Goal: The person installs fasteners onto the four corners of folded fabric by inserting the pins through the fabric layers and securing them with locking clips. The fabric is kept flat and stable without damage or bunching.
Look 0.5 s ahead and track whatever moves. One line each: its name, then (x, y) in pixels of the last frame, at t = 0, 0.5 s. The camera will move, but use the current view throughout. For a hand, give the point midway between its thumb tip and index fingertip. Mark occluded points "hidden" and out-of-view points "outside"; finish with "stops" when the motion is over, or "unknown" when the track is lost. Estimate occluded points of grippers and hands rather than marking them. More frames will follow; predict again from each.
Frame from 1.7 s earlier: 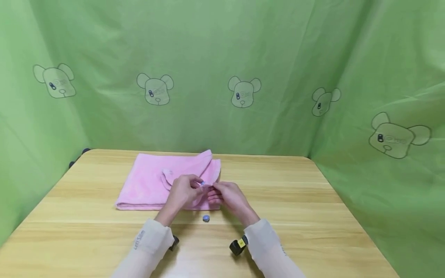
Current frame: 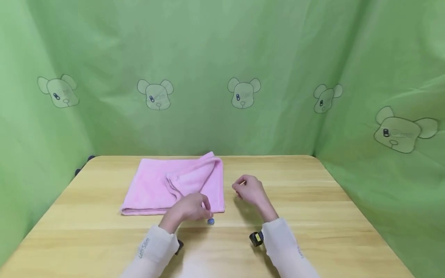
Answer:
right hand: (245, 185) (253, 201)

